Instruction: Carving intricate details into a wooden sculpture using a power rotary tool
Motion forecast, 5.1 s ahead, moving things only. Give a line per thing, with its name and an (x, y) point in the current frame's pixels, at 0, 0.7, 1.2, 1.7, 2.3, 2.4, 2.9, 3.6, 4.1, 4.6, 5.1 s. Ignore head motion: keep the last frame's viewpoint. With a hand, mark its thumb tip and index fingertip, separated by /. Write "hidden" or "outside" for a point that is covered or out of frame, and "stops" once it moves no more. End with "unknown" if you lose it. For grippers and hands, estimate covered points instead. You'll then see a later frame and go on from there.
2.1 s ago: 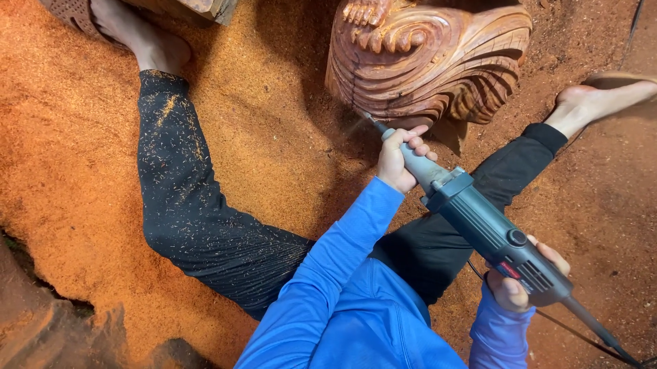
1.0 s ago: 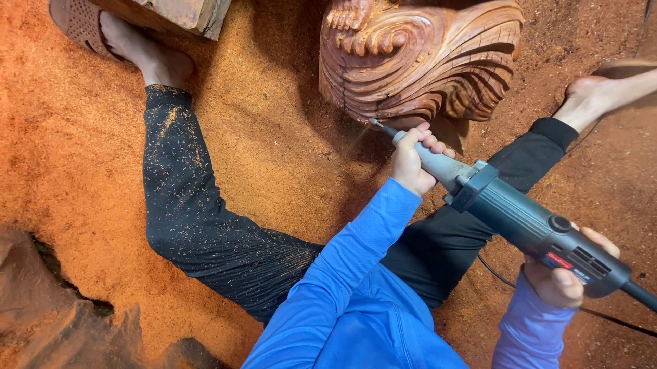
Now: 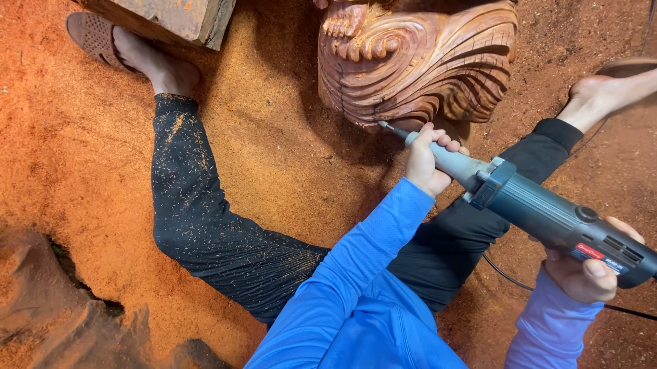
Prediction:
teal and grey corded rotary tool: (515, 197) (525, 197) (532, 197) (542, 204) (438, 241) (437, 241) (415, 237) (389, 226) (393, 228) (386, 224) (401, 230)
left hand: (438, 134)/(432, 119) (449, 133)/(438, 119) (455, 133)/(444, 119) (467, 135)/(454, 124) (415, 178)/(422, 171) (413, 174)/(420, 168) (399, 177)/(405, 170) (371, 155)/(381, 154) (387, 160)/(389, 137) (377, 158)/(385, 145) (398, 163)/(405, 136)
right hand: (594, 263)/(614, 221) (606, 260)/(623, 222) (612, 260)/(629, 217) (607, 268)/(625, 238) (397, 327)/(407, 329) (373, 367)/(384, 365) (352, 353)/(356, 324) (404, 291)/(414, 230) (391, 279)/(413, 229) (384, 276)/(406, 225) (395, 280)/(421, 231)

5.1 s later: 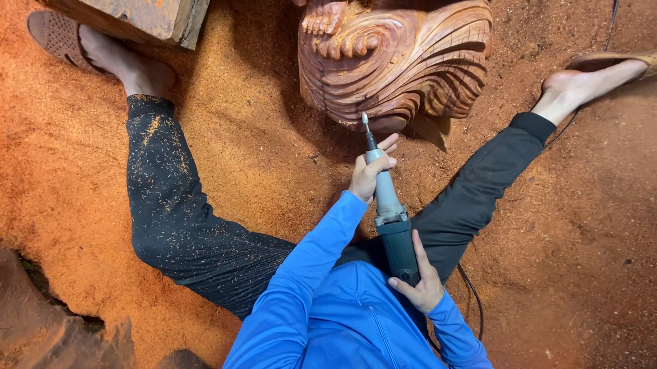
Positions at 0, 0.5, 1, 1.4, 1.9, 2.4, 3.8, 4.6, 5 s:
teal and grey corded rotary tool: (395, 232) (410, 229) (409, 228) (410, 225) (418, 224) (411, 223) (413, 222) (427, 220) (432, 227)
left hand: (390, 165)/(395, 138) (413, 159)/(418, 136) (398, 162)/(392, 138) (404, 158)/(390, 137) (423, 157)/(412, 152) (405, 162)/(404, 162) (397, 155)/(402, 147) (429, 149)/(419, 131) (420, 158)/(424, 153)
right hand: (392, 282)/(415, 232) (402, 279)/(428, 230) (412, 278)/(426, 230) (408, 272)/(426, 225) (411, 270)/(434, 223) (406, 271)/(424, 225) (415, 282)/(429, 229) (424, 278)/(446, 225) (433, 284)/(449, 232)

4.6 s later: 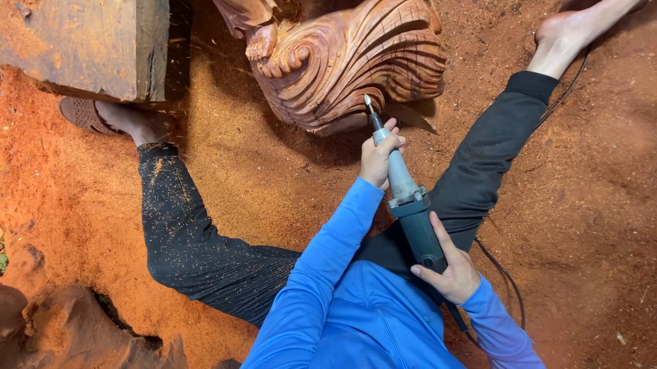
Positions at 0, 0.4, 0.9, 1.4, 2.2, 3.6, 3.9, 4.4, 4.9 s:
teal and grey corded rotary tool: (413, 212) (416, 218) (414, 211) (423, 206) (419, 212) (452, 182) (450, 184) (449, 189) (449, 189)
left hand: (399, 140)/(394, 123) (390, 152)/(396, 145) (383, 143)/(383, 122) (401, 135)/(397, 116) (411, 143)/(406, 137) (415, 114)/(410, 102) (416, 116)/(410, 103) (408, 123)/(402, 105) (417, 119)/(409, 106)
right hand: (417, 272)/(433, 213) (428, 277)/(435, 221) (430, 273)/(434, 210) (435, 269)/(445, 207) (420, 270)/(440, 214) (478, 245)/(474, 179) (470, 247)/(471, 181) (479, 252)/(470, 189) (469, 251)/(471, 185)

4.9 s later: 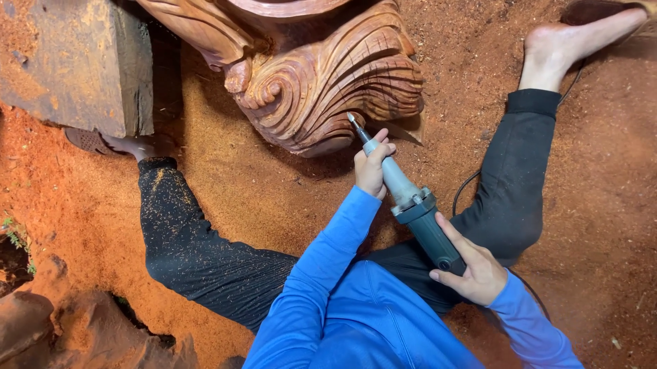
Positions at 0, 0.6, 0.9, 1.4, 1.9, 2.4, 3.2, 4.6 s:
teal and grey corded rotary tool: (420, 217) (411, 226) (400, 246) (347, 284) (329, 285) (348, 259) (342, 241) (356, 265)
left hand: (389, 149)/(386, 133) (397, 159)/(396, 152) (398, 177)/(401, 171) (320, 225)/(326, 217) (295, 228)/(300, 219) (328, 198)/(334, 174) (323, 181)/(324, 161) (333, 194)/(344, 164)
right hand: (437, 278)/(439, 216) (418, 286)/(432, 227) (402, 301)/(421, 246) (372, 251)/(363, 244) (346, 260)/(336, 239) (344, 286)/(350, 223) (330, 251)/(336, 209) (342, 279)/(347, 235)

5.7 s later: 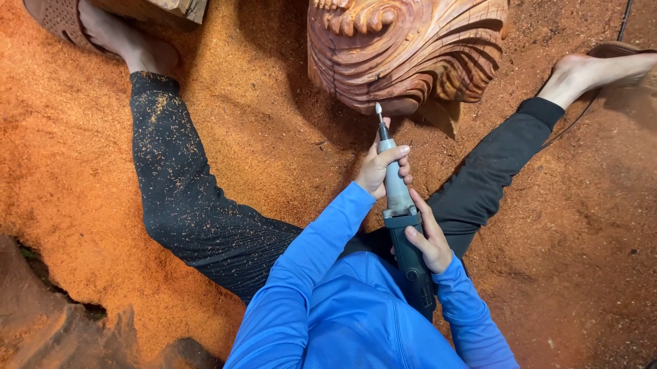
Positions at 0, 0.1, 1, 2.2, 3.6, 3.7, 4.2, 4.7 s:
teal and grey corded rotary tool: (403, 225) (404, 226) (403, 224) (418, 222) (432, 216) (433, 216) (436, 212) (439, 212)
left hand: (405, 150)/(388, 117) (408, 151)/(391, 118) (403, 151)/(389, 119) (420, 150)/(399, 115) (432, 145)/(408, 115) (434, 144)/(409, 113) (423, 141)/(406, 116) (433, 141)/(410, 112)
right hand: (409, 228)/(412, 190) (410, 228)/(414, 191) (403, 224)/(408, 189) (419, 224)/(423, 188) (433, 216)/(435, 181) (435, 215)/(437, 181) (437, 210)/(436, 171) (441, 212)/(441, 175)

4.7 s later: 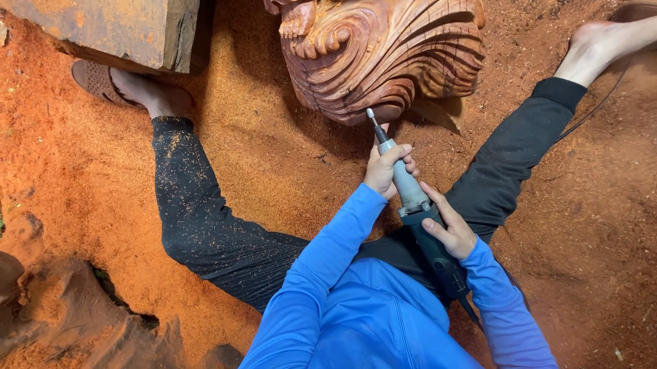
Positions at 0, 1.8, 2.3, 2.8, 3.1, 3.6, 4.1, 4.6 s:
teal and grey corded rotary tool: (422, 220) (449, 231) (445, 234) (422, 207) (368, 205) (346, 206) (337, 174) (334, 175)
right hand: (419, 220)/(419, 183) (472, 255)/(425, 226) (468, 256)/(420, 232) (445, 232)/(396, 212) (378, 223)/(358, 196) (347, 240)/(359, 186) (345, 226)/(360, 176) (340, 223)/(358, 176)

